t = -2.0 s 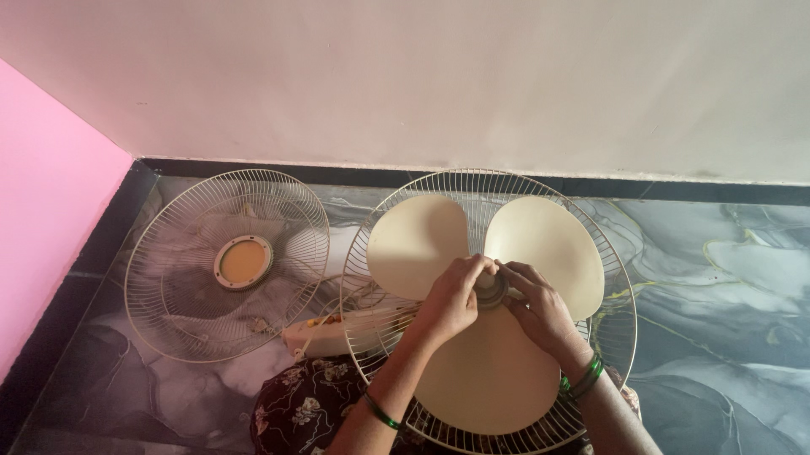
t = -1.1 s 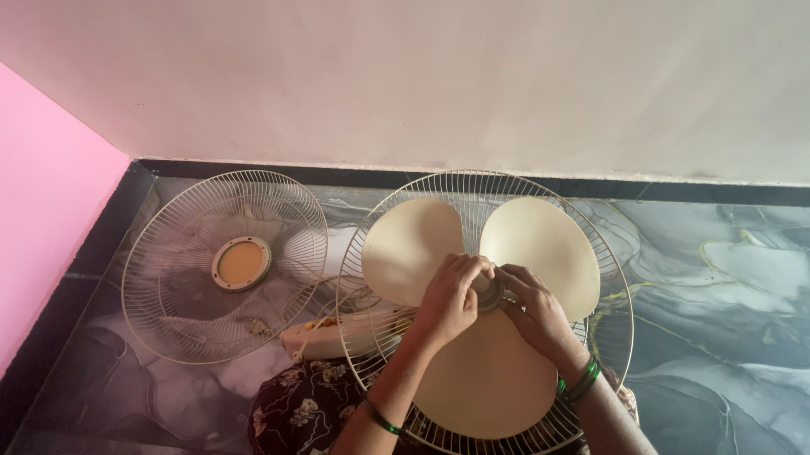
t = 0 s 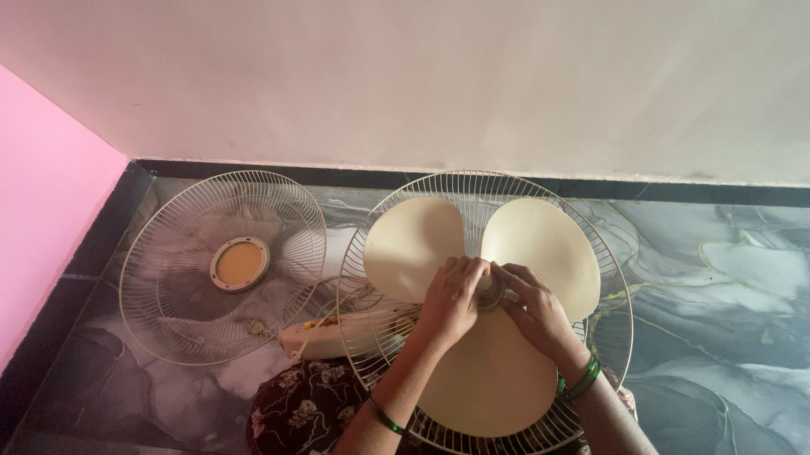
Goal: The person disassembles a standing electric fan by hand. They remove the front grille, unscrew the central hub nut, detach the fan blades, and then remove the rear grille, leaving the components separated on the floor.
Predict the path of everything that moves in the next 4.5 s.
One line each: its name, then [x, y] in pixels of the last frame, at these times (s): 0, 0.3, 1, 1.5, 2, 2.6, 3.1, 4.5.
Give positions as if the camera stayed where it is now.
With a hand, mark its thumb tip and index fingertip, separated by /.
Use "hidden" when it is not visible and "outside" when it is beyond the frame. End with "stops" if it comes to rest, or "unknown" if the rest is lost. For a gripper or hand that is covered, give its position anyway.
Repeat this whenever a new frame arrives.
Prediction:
left hand: [474, 289]/[486, 270] [470, 287]/[489, 278] [473, 284]/[489, 277] [476, 295]/[491, 276] [489, 298]/[485, 259] [481, 300]/[494, 278] [480, 289]/[487, 265] [477, 289]/[490, 270]

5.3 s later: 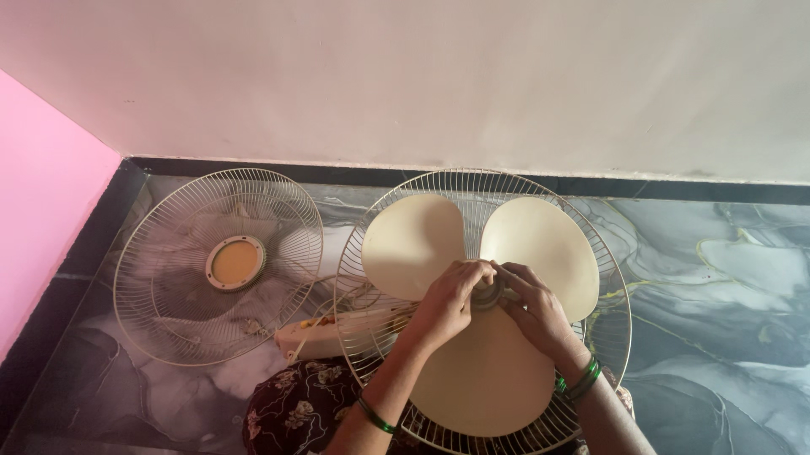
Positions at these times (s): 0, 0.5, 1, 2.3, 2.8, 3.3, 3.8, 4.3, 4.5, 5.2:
small cream hub nut: [482, 281] [481, 278] [482, 280] [485, 278] [478, 272] [464, 265] [459, 271] [461, 274] [461, 273] [444, 277]
left hand: [471, 290]/[489, 276] [481, 292]/[485, 267] [475, 290]/[488, 274] [484, 292]/[493, 263] [483, 277]/[477, 255] [457, 262]/[467, 249] [438, 258]/[461, 250] [446, 263]/[459, 252] [442, 261]/[460, 253] [427, 267]/[447, 254]
right hand: [501, 301]/[495, 265] [502, 301]/[494, 265] [501, 301]/[494, 263] [504, 301]/[498, 267] [503, 301]/[495, 263] [501, 301]/[494, 262] [503, 302]/[496, 263] [505, 303]/[495, 262] [501, 298]/[495, 253] [453, 290]/[442, 254]

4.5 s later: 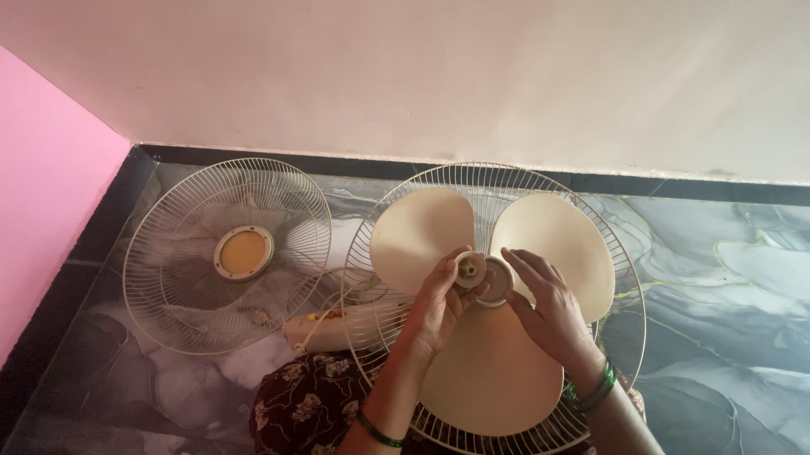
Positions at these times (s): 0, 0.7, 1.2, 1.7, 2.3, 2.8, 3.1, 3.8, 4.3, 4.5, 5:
small cream hub nut: [470, 269] [456, 274] [447, 273] [433, 272] [300, 267] [290, 275] [286, 291] [255, 298] [272, 289] stops
left hand: [450, 257]/[468, 249] [435, 262]/[454, 250] [427, 263]/[447, 252] [411, 265]/[431, 253] [275, 264]/[297, 260] [278, 273]/[280, 262] [258, 282]/[274, 275] [254, 282]/[261, 284] [311, 284]/[297, 268] [358, 300]/[345, 287] [445, 324]/[436, 317]
right hand: [509, 296]/[504, 250] [461, 286]/[451, 250] [449, 288]/[441, 248] [443, 293]/[436, 246] [399, 274]/[393, 251] [289, 301]/[276, 283] [295, 321]/[284, 297] [308, 308]/[287, 279] [494, 283]/[493, 242] [527, 303]/[526, 276] [537, 347]/[526, 326]

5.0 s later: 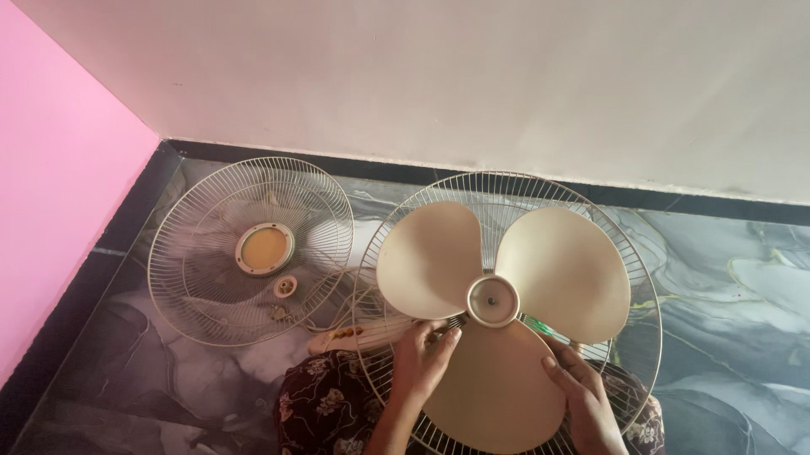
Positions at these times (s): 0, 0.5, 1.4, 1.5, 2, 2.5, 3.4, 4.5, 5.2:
cream three-blade fan propeller: [492, 301] [490, 298] [493, 304] [494, 307] [495, 308] [496, 306] [497, 306] [483, 288] [490, 257]
left hand: [457, 333]/[448, 325] [467, 335]/[462, 305] [454, 334]/[460, 317] [457, 332]/[461, 317] [448, 332]/[459, 317] [453, 328]/[459, 311] [455, 329]/[465, 310] [447, 313]/[448, 304] [409, 302]/[411, 293]
right hand: [550, 360]/[538, 338] [557, 348]/[531, 320] [560, 338]/[530, 319] [555, 342]/[525, 321] [558, 345]/[531, 320] [559, 347]/[563, 312] [564, 348]/[542, 318] [578, 328]/[533, 314] [589, 339]/[565, 311]

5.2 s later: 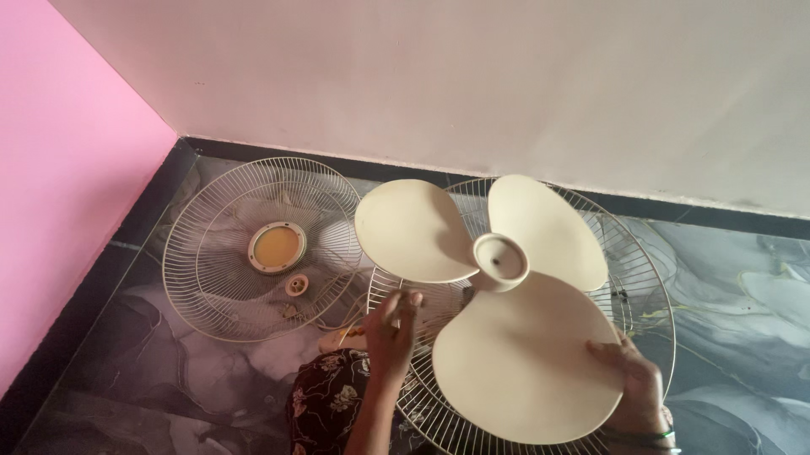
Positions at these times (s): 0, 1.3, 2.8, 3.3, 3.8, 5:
cream three-blade fan propeller: [501, 259] [424, 230] [229, 273] [239, 274] [252, 279] [276, 275]
left hand: [419, 301]/[421, 293] [398, 253]/[404, 253] [245, 269]/[237, 257] [241, 308]/[240, 280] [262, 313]/[263, 301] [501, 331]/[494, 290]
right hand: [600, 344]/[575, 315] [621, 267]/[530, 242] [394, 286]/[374, 246] [409, 299]/[386, 278] [540, 284]/[517, 255] [523, 317]/[529, 287]

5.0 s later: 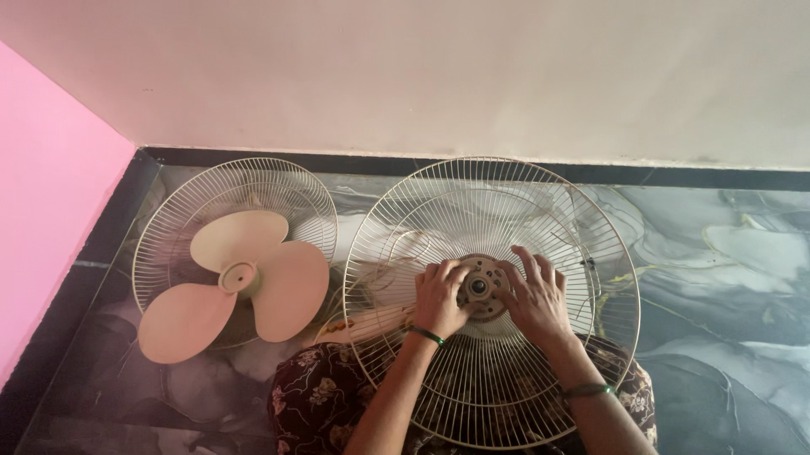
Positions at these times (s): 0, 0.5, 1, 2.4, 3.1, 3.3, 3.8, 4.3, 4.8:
left hand: [477, 309]/[467, 269] [474, 301]/[471, 264] [470, 302]/[472, 265] [469, 298]/[470, 261] [477, 304]/[468, 273] [480, 303]/[467, 281] [499, 283]/[471, 283] [470, 307]/[473, 251] [473, 303]/[474, 264]
right hand: [495, 292]/[498, 262] [498, 288]/[504, 262] [497, 287]/[502, 263] [500, 285]/[511, 262] [504, 280]/[510, 264] [504, 277]/[511, 262] [509, 278]/[508, 265] [502, 293]/[504, 267] [509, 278]/[510, 268]

